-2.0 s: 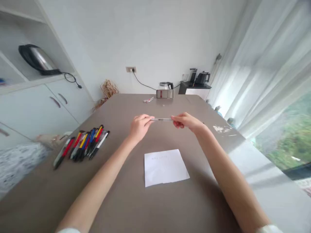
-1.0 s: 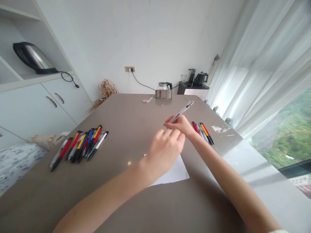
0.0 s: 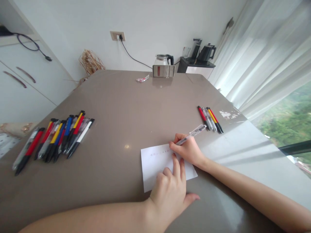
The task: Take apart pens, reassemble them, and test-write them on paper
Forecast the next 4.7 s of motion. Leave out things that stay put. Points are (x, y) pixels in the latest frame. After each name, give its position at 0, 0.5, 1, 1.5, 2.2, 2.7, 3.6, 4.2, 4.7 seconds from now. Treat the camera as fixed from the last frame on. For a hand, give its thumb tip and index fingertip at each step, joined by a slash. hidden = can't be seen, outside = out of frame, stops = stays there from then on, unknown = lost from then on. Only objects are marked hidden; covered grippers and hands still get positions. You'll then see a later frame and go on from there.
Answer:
clear gel pen: (189, 137) (189, 137) (189, 137) (189, 136) (196, 145) (193, 134) (190, 140) (189, 144) (198, 111)
left hand: (197, 195)/(182, 161) (196, 195)/(183, 161) (195, 193)/(182, 161) (194, 193)/(182, 161) (193, 191)/(182, 162) stops
right hand: (172, 144)/(178, 148) (171, 145)/(178, 148) (173, 144)/(178, 148) (174, 145)/(179, 148) (177, 133)/(177, 133) (176, 142)/(183, 145) (187, 128)/(188, 119) (190, 134)/(183, 130) (198, 121)/(201, 126)

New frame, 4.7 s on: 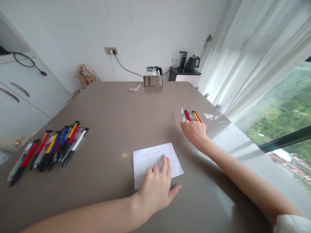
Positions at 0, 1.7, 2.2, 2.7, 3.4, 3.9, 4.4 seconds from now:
white pen barrel: (77, 144) hidden hidden (122, 133) (152, 125) (155, 127) (153, 128)
left hand: (177, 184)/(169, 160) (91, 132)/(88, 129) (94, 131)/(90, 129) (127, 120)/(126, 121) (143, 124)/(141, 118) (148, 129)/(148, 128) (146, 127)/(146, 129)
right hand: (183, 124)/(187, 128) (177, 127)/(182, 133) (176, 128)/(182, 133) (174, 126)/(179, 131) (170, 120)/(170, 133) (171, 120)/(172, 131) (170, 123)/(169, 134)

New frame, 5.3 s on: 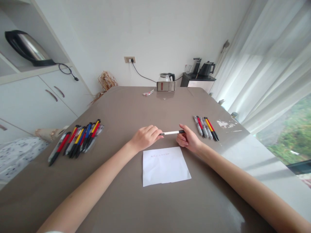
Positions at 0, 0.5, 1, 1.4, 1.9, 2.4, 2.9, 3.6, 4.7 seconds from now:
white pen barrel: (171, 133) (169, 136) (163, 128) (164, 130) (161, 131) (160, 131) stops
left hand: (161, 138)/(161, 135) (163, 134)/(154, 140) (157, 127)/(153, 135) (157, 134)/(155, 137) (154, 130)/(151, 139) (153, 129)/(149, 137) stops
right hand: (181, 125)/(187, 138) (179, 131)/(186, 141) (182, 123)/(186, 136) (181, 124)/(183, 135) (181, 126)/(178, 136) (178, 129)/(175, 130) (178, 128)/(176, 134) (177, 129)/(176, 133) (178, 130)/(176, 127)

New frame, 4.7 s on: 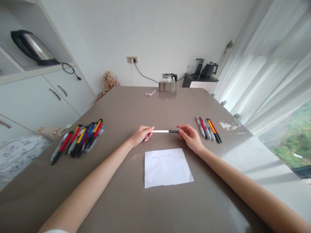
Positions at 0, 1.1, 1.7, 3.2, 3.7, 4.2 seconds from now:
white pen barrel: (161, 131) (156, 125) (153, 124) (142, 119) (145, 120) (150, 122)
black pen grip section: hidden (170, 133) (172, 135) (177, 134) (176, 133) (178, 130)
left hand: (154, 128)/(149, 137) (152, 123)/(155, 123) (162, 130)/(162, 127) (153, 123)/(152, 123) (156, 125)/(155, 124) (160, 127)/(158, 127)
right hand: (180, 131)/(178, 128) (175, 137)/(170, 133) (175, 138)/(169, 133) (176, 135)/(177, 132) (175, 137)/(175, 138) (174, 137)/(176, 138)

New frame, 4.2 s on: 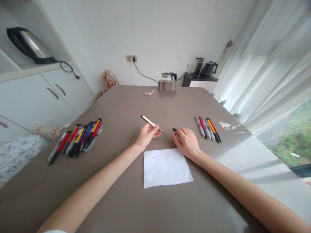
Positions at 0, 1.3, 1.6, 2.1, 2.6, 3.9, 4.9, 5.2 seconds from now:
white pen barrel: (149, 122) (155, 124) (156, 126) (155, 126) (154, 124) (158, 127) stops
thin pen ink refill: (163, 133) (170, 132) (169, 131) (169, 132) (169, 132) hidden hidden hidden
left hand: (159, 127)/(158, 127) (162, 132)/(162, 131) (163, 133)/(162, 132) (162, 132)/(162, 131) (160, 130)/(161, 128) (161, 133)/(162, 134) (159, 131)/(161, 130) (158, 132)/(161, 131)
right hand: (174, 137)/(176, 137) (175, 138)/(178, 140) (175, 138)/(177, 140) (175, 138)/(176, 139) (175, 136)/(175, 136) (157, 119)/(156, 121) (155, 120)/(154, 122) (156, 119)/(153, 118)

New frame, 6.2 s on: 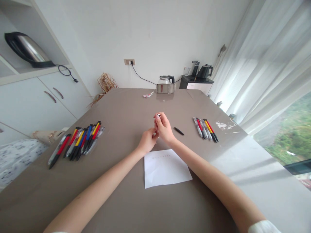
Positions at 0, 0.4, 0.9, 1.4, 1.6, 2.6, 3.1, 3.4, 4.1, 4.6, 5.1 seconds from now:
white pen barrel: (157, 126) (158, 125) (156, 124) (156, 130) (156, 133) (156, 135) (156, 135) (156, 136) (154, 128) (157, 132) (155, 131)
black pen clip cap: hidden (164, 112) (166, 133) (165, 136) stops
small white pen plunger: hidden hidden (163, 139) (163, 139) (163, 139) (163, 139) (162, 139) (162, 135) (161, 123) (159, 123) hidden
left hand: (158, 134)/(160, 135) (161, 132)/(161, 133) (159, 131)/(159, 130) (160, 136)/(156, 123) (160, 136)/(158, 128) (139, 123)/(141, 121) (151, 136)/(157, 137) (154, 139)/(161, 143) (157, 129)/(159, 128) (159, 127)/(160, 125) (156, 125)/(158, 123)
right hand: (158, 117)/(154, 118) (166, 108)/(160, 107) (165, 130)/(166, 128) (166, 132)/(168, 130) (168, 127)/(171, 128) (176, 125)/(179, 126) (165, 139)/(163, 139) (162, 139)/(163, 141) (164, 122)/(162, 122) (162, 122)/(161, 124) (163, 132)/(162, 130)

